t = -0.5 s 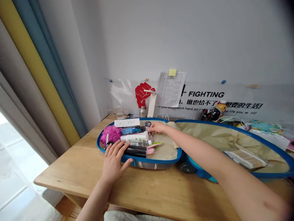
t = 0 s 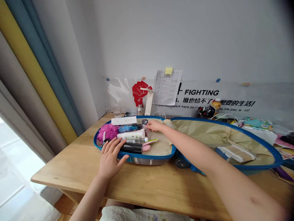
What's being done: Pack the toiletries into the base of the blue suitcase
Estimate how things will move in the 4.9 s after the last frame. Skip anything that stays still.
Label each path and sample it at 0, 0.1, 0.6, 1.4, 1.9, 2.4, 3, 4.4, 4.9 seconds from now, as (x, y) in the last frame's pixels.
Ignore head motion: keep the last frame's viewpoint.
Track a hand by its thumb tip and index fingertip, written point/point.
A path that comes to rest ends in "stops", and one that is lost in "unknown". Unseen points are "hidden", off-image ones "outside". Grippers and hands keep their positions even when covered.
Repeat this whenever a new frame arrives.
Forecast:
right hand: (144, 128)/(146, 128) (145, 126)/(147, 126) (145, 126)/(146, 127) (146, 125)/(147, 126) (145, 130)/(145, 130) (148, 120)/(148, 121) (149, 120)/(148, 122) (154, 115)/(153, 113) (224, 150)/(228, 148)

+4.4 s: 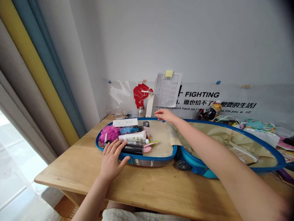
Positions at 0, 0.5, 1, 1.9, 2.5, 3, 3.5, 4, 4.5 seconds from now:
box of cotton swabs: (246, 155) (244, 153) (189, 123) (165, 129) (144, 134) stops
small white and blue box: (228, 155) (228, 155) (228, 155) (228, 155) (228, 155) (235, 155) (155, 124) (141, 131) (143, 131)
right hand: (154, 116)/(153, 115) (225, 152)/(229, 149) (185, 127)/(184, 116) unknown

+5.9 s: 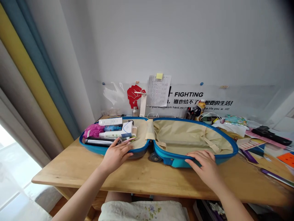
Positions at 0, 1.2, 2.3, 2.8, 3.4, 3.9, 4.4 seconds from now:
blue suitcase: (161, 141) (145, 144) stops
small white and blue box: (127, 129) (110, 128) (155, 130) (184, 154) stops
long white carton: (110, 122) (110, 122) (110, 122) (110, 122) (110, 122) (110, 122) (101, 121)
left hand: (131, 152)/(133, 148) (109, 130)/(104, 126) (151, 134)/(149, 122) (182, 163)/(178, 150) (183, 153)/(175, 145) (179, 147)/(174, 139) (100, 122)/(101, 115)
right hand: (186, 158)/(187, 158) (210, 155)/(202, 143) (213, 157)/(204, 146) stops

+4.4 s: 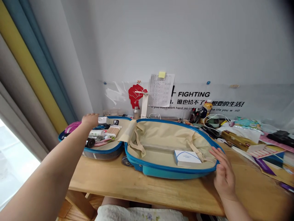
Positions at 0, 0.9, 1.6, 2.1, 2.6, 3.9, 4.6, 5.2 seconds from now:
long white carton: (98, 120) (103, 113) (169, 147) (163, 149) (163, 153) (161, 156) stops
black cylindrical bottle: (89, 142) (89, 142) (89, 142) (89, 142) (89, 142) (83, 140) (158, 155) (165, 165)
left hand: (99, 121)/(100, 114) (103, 116)/(102, 111) (169, 151)/(176, 134) (165, 154)/(171, 139) (166, 158)/(169, 147) (79, 143)/(90, 135) (162, 151)/(166, 136) (168, 166)/(168, 155)

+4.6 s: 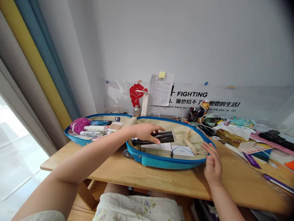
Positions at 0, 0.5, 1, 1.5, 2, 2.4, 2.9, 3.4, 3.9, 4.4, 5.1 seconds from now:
box of cotton swabs: (116, 126) (116, 126) (116, 126) (116, 126) (117, 125) (118, 125) (175, 135) (188, 149) (189, 149) (188, 152) (184, 151)
black cylindrical bottle: (154, 138) (160, 152) stops
left hand: (160, 143)/(163, 131) (164, 157)/(165, 148) (155, 155)/(156, 148) (145, 154)/(146, 150) unknown

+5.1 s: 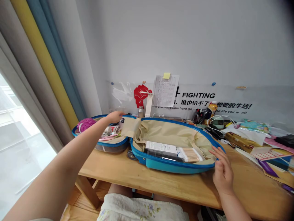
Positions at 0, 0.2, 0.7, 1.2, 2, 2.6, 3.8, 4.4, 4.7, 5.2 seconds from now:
white tube: (100, 129) (100, 129) (103, 128) (104, 128) (126, 115) (157, 136) (154, 139) stops
small clear bottle: (97, 133) (97, 133) (97, 133) (97, 133) (97, 133) (97, 133) (97, 133) (113, 122) (155, 120) (158, 133)
left hand: (123, 117)/(125, 115) (101, 126)/(104, 122) (98, 132)/(103, 128) (98, 132)/(103, 127) (120, 120)/(125, 114) (152, 139)/(156, 136) (102, 129)/(108, 128) (108, 125)/(112, 119) (149, 126)/(152, 118) (155, 136)/(157, 131)

